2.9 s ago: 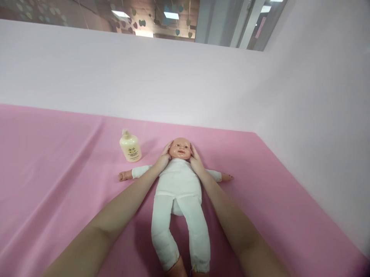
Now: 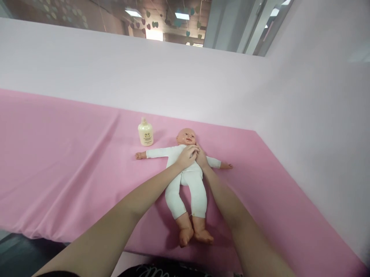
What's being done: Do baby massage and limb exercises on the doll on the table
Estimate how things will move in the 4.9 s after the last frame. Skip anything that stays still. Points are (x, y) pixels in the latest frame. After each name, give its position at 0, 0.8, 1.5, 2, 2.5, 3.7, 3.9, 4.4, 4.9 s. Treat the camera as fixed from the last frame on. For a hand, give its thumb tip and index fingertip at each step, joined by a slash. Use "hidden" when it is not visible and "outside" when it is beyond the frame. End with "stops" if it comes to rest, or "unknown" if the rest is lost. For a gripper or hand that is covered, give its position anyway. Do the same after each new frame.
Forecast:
left hand: (196, 153)/(201, 152) (183, 161)/(185, 152) (183, 159)/(187, 153) (182, 158)/(184, 150) (181, 158)/(184, 151) (167, 153)/(167, 147) stops
right hand: (191, 149)/(191, 141) (186, 173)/(188, 162) (186, 155)/(191, 148) (185, 167)/(195, 159) (178, 161)/(181, 152) (213, 159)/(216, 155) (210, 157)/(213, 154) (170, 203)/(163, 187) (186, 163)/(182, 157)

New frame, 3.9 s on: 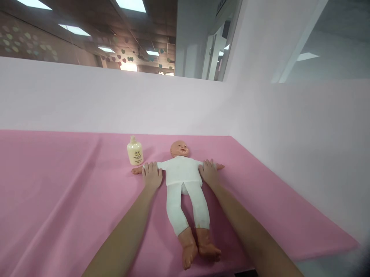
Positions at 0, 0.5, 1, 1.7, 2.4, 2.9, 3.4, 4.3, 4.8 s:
left hand: (158, 169)/(155, 162) (160, 169)/(155, 162) (160, 168)/(156, 163) (209, 222)/(212, 216) (171, 171)/(173, 169) (165, 171)/(165, 177) (163, 172)/(165, 174) (165, 168)/(158, 163) (148, 162)/(146, 161)
right hand: (201, 164)/(202, 161) (173, 216)/(162, 201) (181, 173)/(175, 169) (188, 171)/(185, 162) (185, 172)/(186, 179) (189, 167)/(195, 175) (193, 167)/(197, 175) (202, 162)/(215, 159) (207, 160)/(209, 156)

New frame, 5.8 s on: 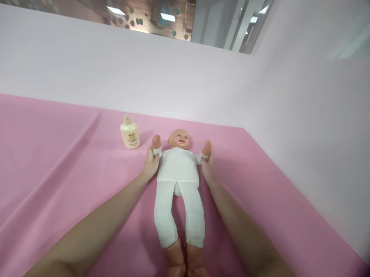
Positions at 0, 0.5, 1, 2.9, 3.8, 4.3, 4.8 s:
left hand: (158, 153)/(157, 145) (147, 149)/(145, 145) (154, 148)/(154, 140) (150, 148)/(145, 140) (163, 154)/(164, 144) (148, 149)/(145, 144) unknown
right hand: (201, 156)/(206, 145) (209, 155)/(216, 147) (202, 156)/(206, 142) (206, 151)/(210, 140) (196, 158)/(195, 148) (207, 155)/(218, 148) (205, 154)/(219, 147)

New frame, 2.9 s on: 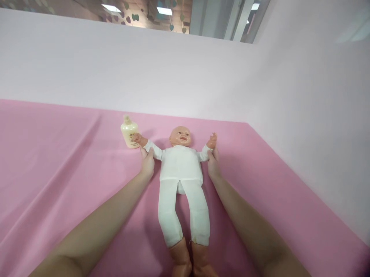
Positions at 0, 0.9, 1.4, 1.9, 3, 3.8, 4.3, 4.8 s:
left hand: (152, 147)/(146, 139) (165, 153)/(166, 143) (150, 148)/(147, 143) unknown
right hand: (208, 148)/(213, 137) (199, 155)/(197, 145) (210, 152)/(221, 145) (208, 151)/(222, 143) (201, 154)/(208, 141) (207, 151)/(221, 141) (202, 157)/(196, 146) (203, 159)/(195, 147)

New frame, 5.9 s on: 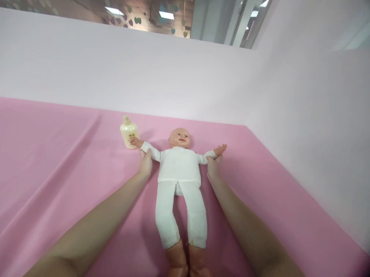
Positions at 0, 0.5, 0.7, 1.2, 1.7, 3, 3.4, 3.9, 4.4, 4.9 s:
left hand: (149, 148)/(145, 145) (159, 150)/(157, 142) (166, 154)/(167, 146) (166, 155)/(169, 147) (154, 149)/(154, 144) (157, 150)/(157, 143) (165, 156)/(169, 148) (155, 149)/(149, 142) (165, 156)/(166, 145) (163, 158)/(169, 147)
right hand: (208, 157)/(220, 147) (202, 158)/(203, 144) (200, 160)/(196, 148) (200, 161)/(192, 151) (205, 157)/(211, 143) (204, 158)/(209, 142) (199, 161)/(192, 151) (203, 154)/(213, 145) (203, 154)/(206, 142) (200, 158)/(196, 147)

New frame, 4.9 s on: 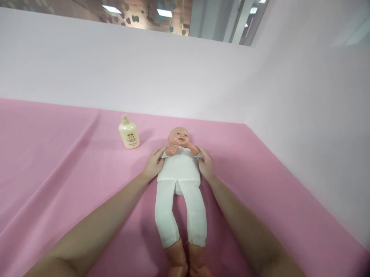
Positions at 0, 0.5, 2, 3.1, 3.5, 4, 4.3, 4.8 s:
left hand: (163, 158)/(168, 146) (150, 150)/(147, 145) (155, 150)/(151, 144) (166, 153)/(166, 146) unknown
right hand: (199, 157)/(195, 146) (208, 155)/(214, 147) (207, 155)/(212, 145) (199, 159)/(193, 148) (204, 156)/(208, 144) (202, 156)/(201, 143) (199, 159)/(192, 147) (206, 155)/(215, 142)

